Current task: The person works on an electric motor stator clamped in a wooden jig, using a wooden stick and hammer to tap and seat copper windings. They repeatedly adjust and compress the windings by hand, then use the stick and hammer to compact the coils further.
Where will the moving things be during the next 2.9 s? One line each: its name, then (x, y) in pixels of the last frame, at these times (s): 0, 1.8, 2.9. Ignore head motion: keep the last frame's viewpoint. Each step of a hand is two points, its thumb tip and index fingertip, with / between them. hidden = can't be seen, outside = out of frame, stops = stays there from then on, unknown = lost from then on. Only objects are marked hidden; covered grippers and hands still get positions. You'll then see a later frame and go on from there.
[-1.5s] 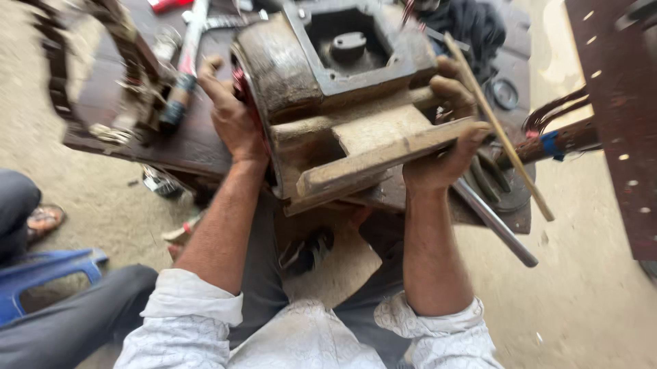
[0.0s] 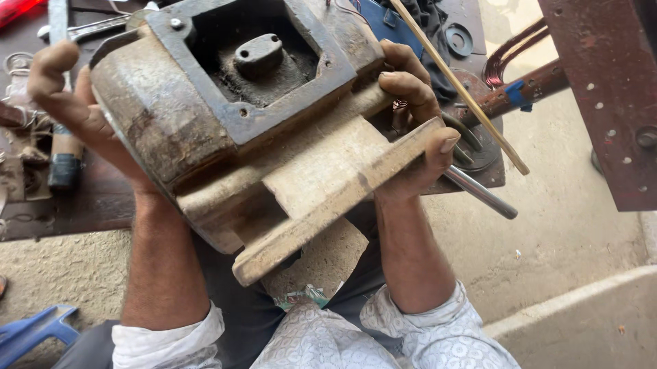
metal electric motor stator housing: (262, 123) (239, 114) (265, 114)
left hand: (162, 60)/(97, 62) (110, 101)/(135, 79) (84, 68)/(116, 48)
right hand: (449, 141)/(380, 95) (391, 95)/(385, 67) (423, 110)/(371, 73)

